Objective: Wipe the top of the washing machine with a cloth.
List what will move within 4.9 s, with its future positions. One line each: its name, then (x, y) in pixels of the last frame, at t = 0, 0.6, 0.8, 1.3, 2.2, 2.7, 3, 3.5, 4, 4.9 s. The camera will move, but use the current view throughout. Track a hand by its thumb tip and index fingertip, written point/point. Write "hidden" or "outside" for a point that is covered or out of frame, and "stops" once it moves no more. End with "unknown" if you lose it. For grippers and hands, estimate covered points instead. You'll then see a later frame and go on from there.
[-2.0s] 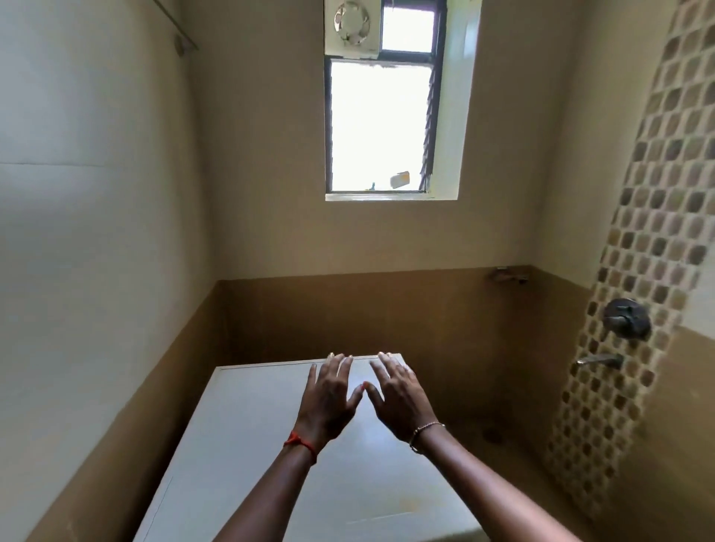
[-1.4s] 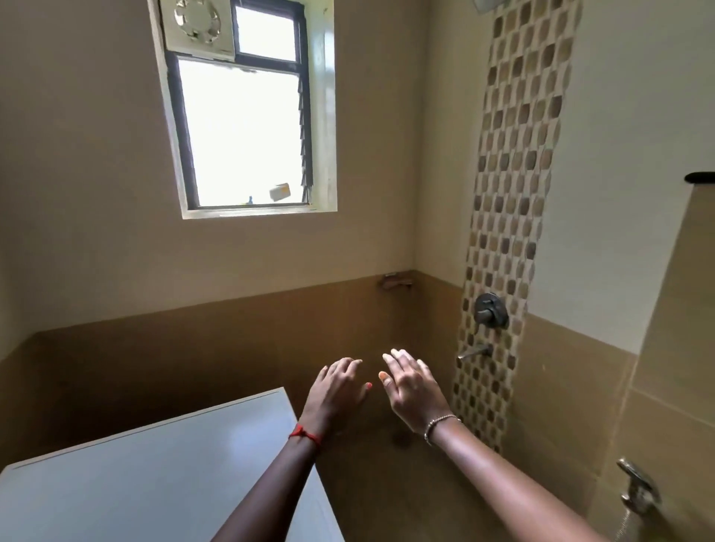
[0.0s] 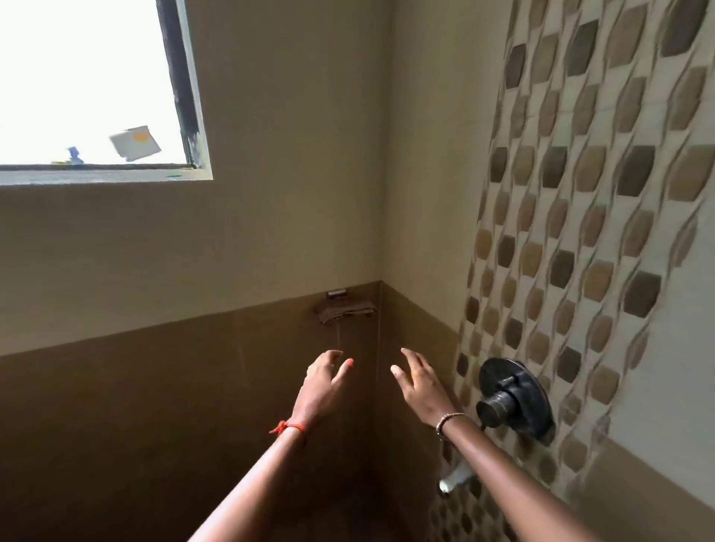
red checked cloth: (344, 310) (344, 305) (342, 312) (344, 314) (343, 372) (355, 523) outside hidden hidden hidden
left hand: (351, 361)/(343, 356) (335, 299)/(325, 308) (328, 305)/(310, 304) (328, 310)/(326, 312) (309, 356)/(315, 358) (295, 492)/(305, 521) outside unknown
right hand: (394, 368)/(403, 348) (364, 302)/(371, 301) (357, 296)/(372, 296) (359, 304)/(360, 302) (375, 347)/(371, 348) (406, 496)/(407, 505) outside unknown

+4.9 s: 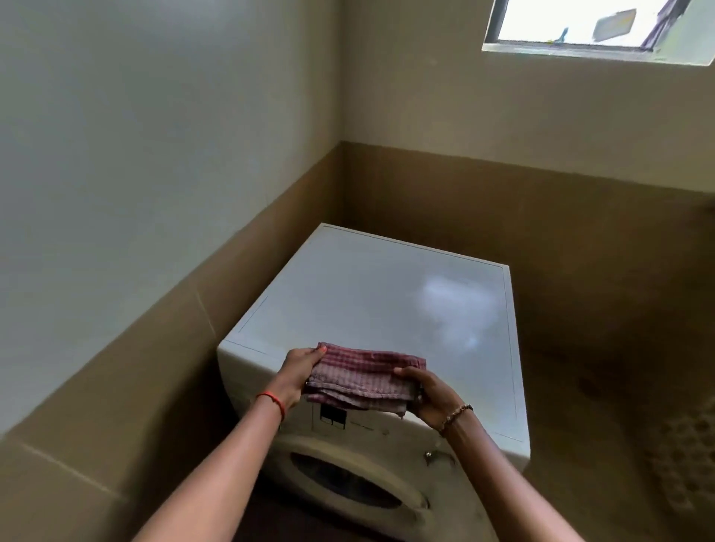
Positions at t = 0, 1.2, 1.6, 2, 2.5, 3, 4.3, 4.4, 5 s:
red checked cloth: (364, 379) (261, 312) (273, 350) (274, 328) (286, 289) (298, 280) (317, 252) (333, 247) (319, 244)
left hand: (328, 351)/(336, 360) (229, 316)/(231, 314) (235, 316)/(234, 312) (255, 328)/(241, 309) (275, 330)/(247, 284) (282, 335)/(261, 303) (310, 283)/(292, 269) (311, 286)/(293, 269) (312, 291)/(296, 270)
right hand: (392, 377)/(390, 372) (236, 305)/(256, 292) (251, 358)/(258, 346) (254, 322)/(264, 313) (269, 286)/(278, 273) (282, 276)/(286, 263) (304, 247)/(305, 236) (322, 242)/(328, 232) (307, 240)/(309, 229)

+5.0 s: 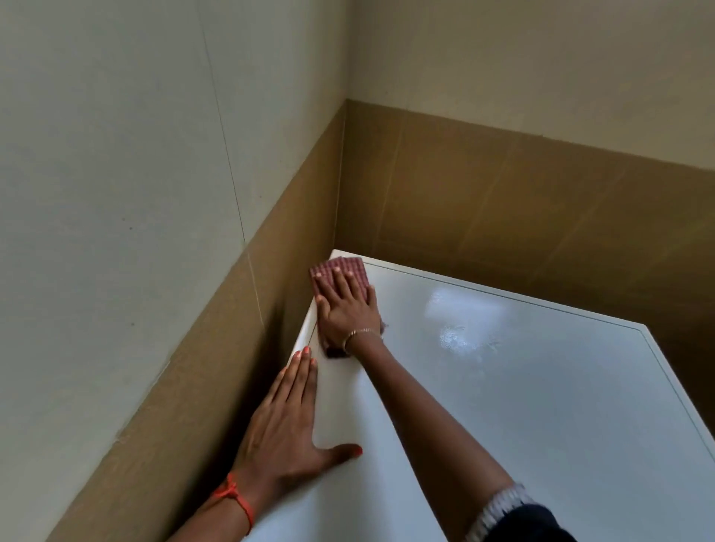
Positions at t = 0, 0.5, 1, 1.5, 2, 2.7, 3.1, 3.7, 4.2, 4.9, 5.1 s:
red checked cloth: (343, 303) (460, 311) (481, 372) (472, 473) outside outside outside outside outside outside outside
left hand: (360, 440)/(308, 367) (362, 441)/(309, 358) (360, 446)/(309, 350) (359, 452)/(310, 354) (359, 449)/(309, 357) (349, 433)/(308, 364) (368, 507)/(322, 420) outside/(354, 472) outside/(355, 473) outside/(354, 476) outside/(355, 477)
right hand: (321, 297)/(322, 271) (442, 299)/(460, 285) (454, 360)/(459, 330) (447, 468)/(443, 409) outside/(433, 513) outside outside outside outside/(550, 536) outside outside

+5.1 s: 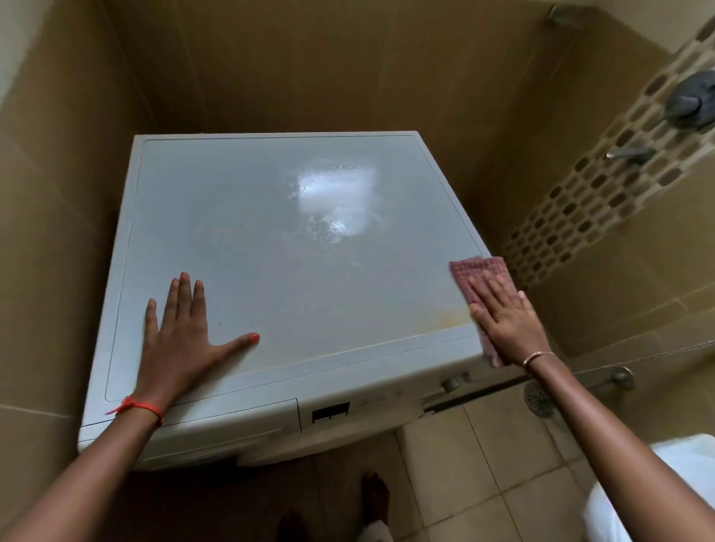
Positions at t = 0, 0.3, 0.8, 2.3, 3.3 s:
red checked cloth: (492, 307) (432, 246) (337, 255) (421, 168) (424, 168)
left hand: (256, 338)/(196, 277) (255, 327)/(194, 264) (282, 241)/(234, 201) (284, 242)/(238, 217) (283, 240)/(233, 202)
right hand: (473, 304)/(475, 272) (406, 237)/(415, 214) (316, 250)/(304, 233) (419, 153)/(432, 145) (408, 164)/(417, 149)

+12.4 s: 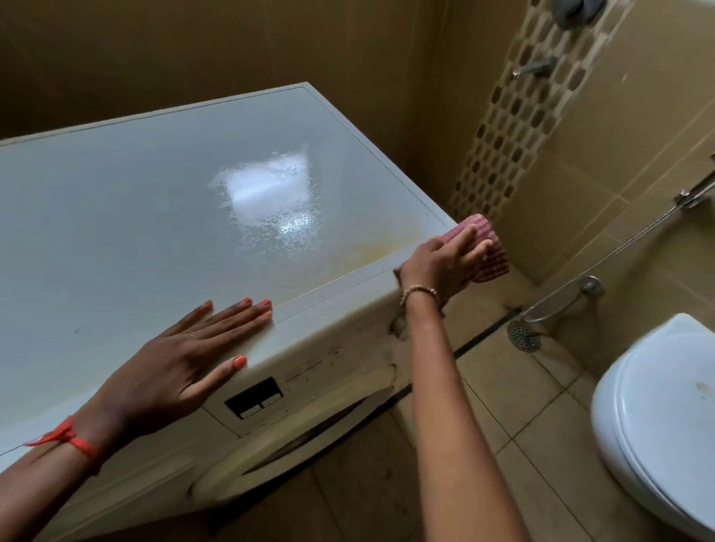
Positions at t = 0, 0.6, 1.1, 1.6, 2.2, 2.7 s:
red checked cloth: (469, 253) (423, 160) outside outside outside outside
left hand: (246, 353)/(271, 306) (249, 357)/(274, 308) (224, 324)/(257, 304) outside outside unknown

